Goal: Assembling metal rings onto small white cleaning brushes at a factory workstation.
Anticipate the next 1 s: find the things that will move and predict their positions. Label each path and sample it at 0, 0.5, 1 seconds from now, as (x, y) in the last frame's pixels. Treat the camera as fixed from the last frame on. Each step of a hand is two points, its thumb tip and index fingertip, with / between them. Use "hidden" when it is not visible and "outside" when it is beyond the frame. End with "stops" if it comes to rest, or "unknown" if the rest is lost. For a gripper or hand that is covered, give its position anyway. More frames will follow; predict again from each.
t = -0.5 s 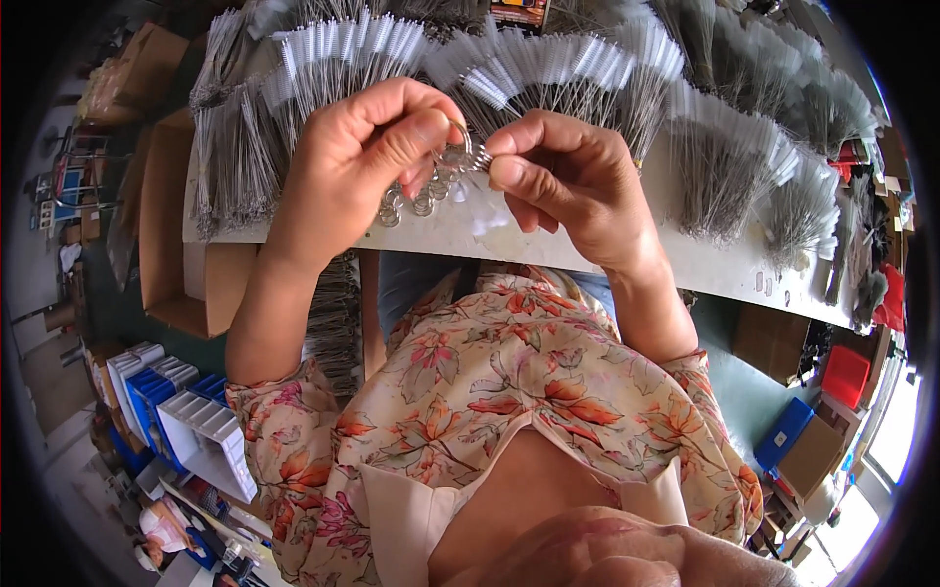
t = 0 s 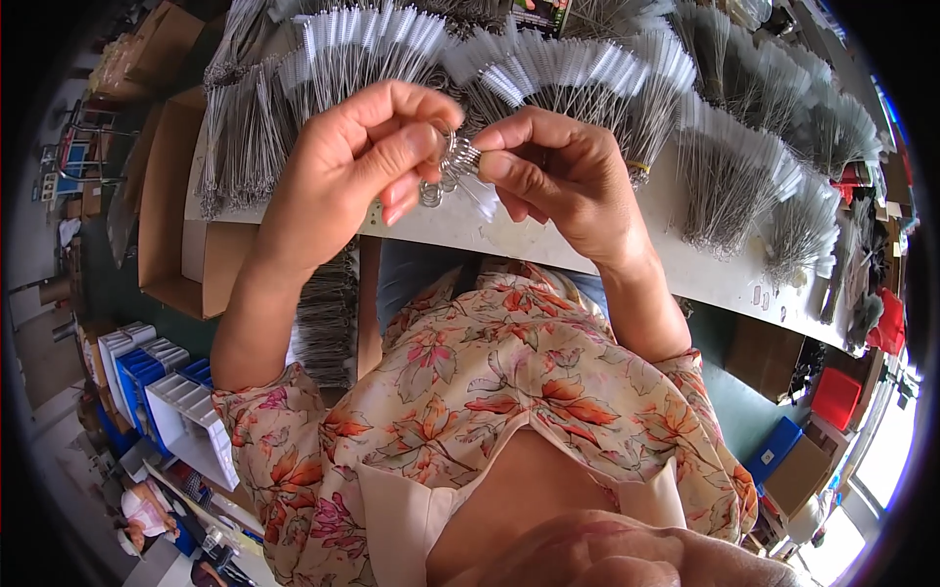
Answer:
metal key ring: (445, 145) (399, 126) (198, 271)
bunch of small white wire brushes: (468, 170) (393, 179) (223, 324)
left hand: (432, 122)/(452, 133) (361, 117)/(405, 105) (187, 272)/(204, 265)
right hand: (490, 163)/(477, 154) (416, 166)/(418, 150) (442, 242)/(444, 238)

